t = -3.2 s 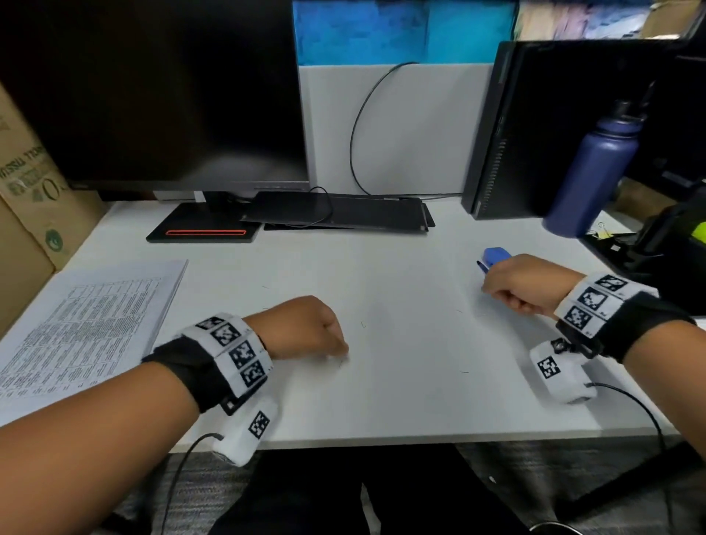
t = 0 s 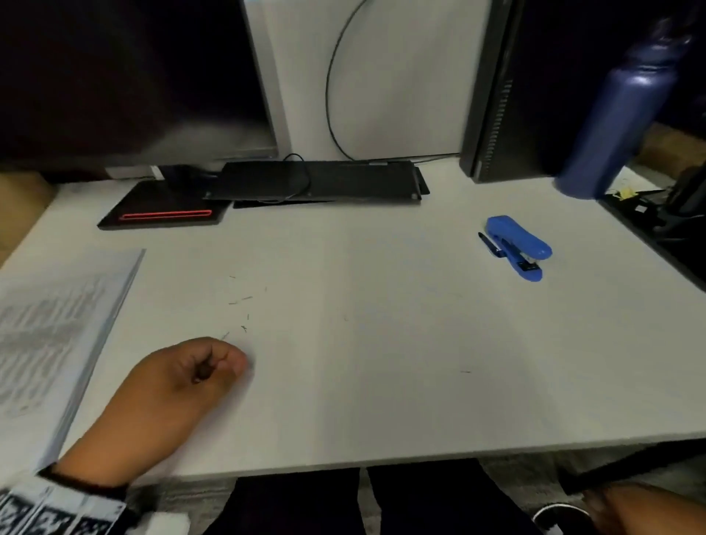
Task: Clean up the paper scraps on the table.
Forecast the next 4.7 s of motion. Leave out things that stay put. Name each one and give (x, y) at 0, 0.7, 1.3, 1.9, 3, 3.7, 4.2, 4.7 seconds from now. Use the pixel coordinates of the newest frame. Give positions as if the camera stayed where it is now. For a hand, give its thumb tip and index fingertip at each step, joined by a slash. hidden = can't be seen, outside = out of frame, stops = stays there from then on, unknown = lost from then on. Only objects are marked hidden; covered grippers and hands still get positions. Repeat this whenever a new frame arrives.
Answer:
left hand: (238, 364)/(252, 363) (217, 307)/(227, 312) (203, 312)/(201, 312) (210, 297)/(218, 303) (219, 300)/(212, 304) (141, 266)/(151, 257) (211, 300)/(227, 300) (208, 303)/(197, 317)

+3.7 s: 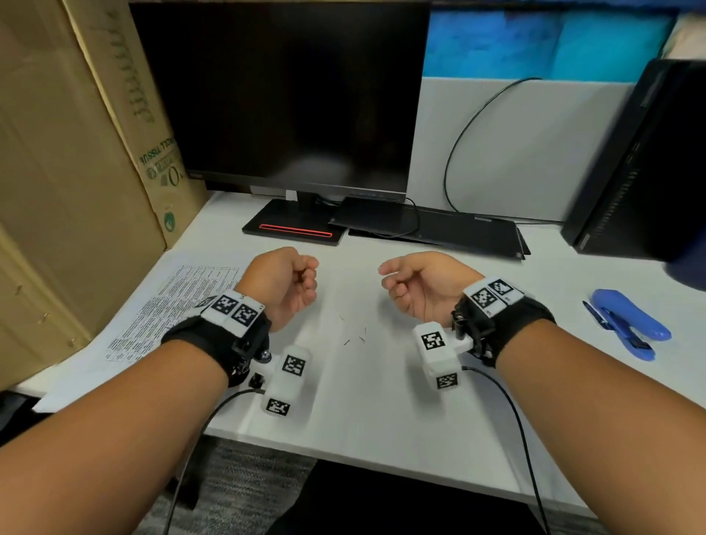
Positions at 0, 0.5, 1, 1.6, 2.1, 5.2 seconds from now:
left hand: (303, 271)/(315, 266) (341, 310)/(350, 312) (338, 311)/(326, 321) (337, 320)/(331, 329) (343, 328)/(336, 340) (385, 411)/(400, 404)
right hand: (394, 280)/(387, 272) (377, 328)/(363, 333) (365, 313)/(372, 325) (367, 332)/(373, 332) (376, 317)/(388, 315) (682, 522)/(681, 523)

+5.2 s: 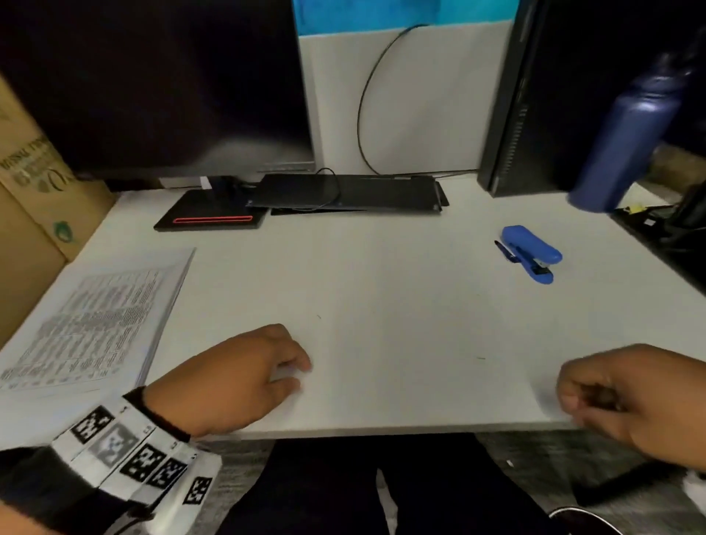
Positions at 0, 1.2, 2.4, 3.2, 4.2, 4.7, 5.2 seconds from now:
left hand: (301, 380)/(317, 369) (299, 297)/(309, 307) (364, 276)/(364, 281) (368, 300)/(361, 302) (373, 306)/(374, 311) (366, 304)/(383, 301) (377, 313)/(375, 316)
right hand: (563, 416)/(561, 417) (480, 288)/(485, 294) (388, 281)/(381, 268) (483, 259)/(447, 271) (470, 278)/(438, 289) (470, 283)/(439, 292) (468, 288)/(436, 300)

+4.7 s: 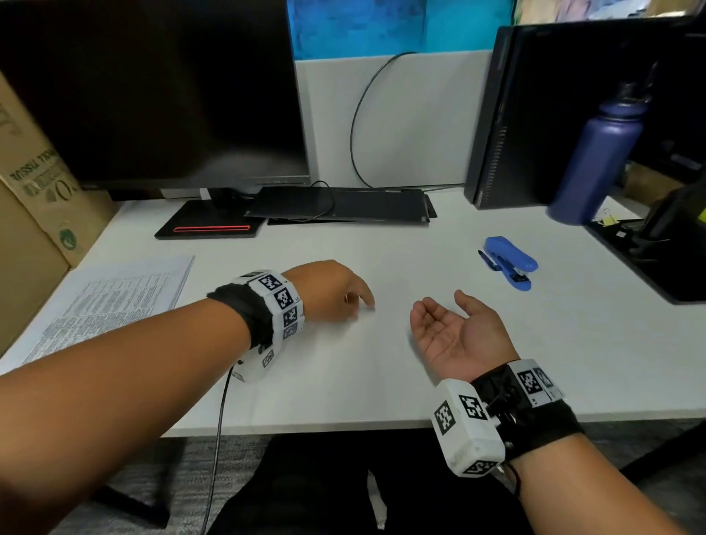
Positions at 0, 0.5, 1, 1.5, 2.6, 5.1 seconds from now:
left hand: (356, 308)/(373, 306) (367, 317)/(365, 320) (364, 309)/(367, 310) (362, 314)/(364, 318) (287, 469)/(316, 430) (280, 351)/(275, 348)
right hand: (452, 288)/(423, 297) (449, 293)/(420, 304) (450, 294)/(422, 304) (454, 295)/(426, 306) (438, 299)/(423, 305) (562, 534)/outside

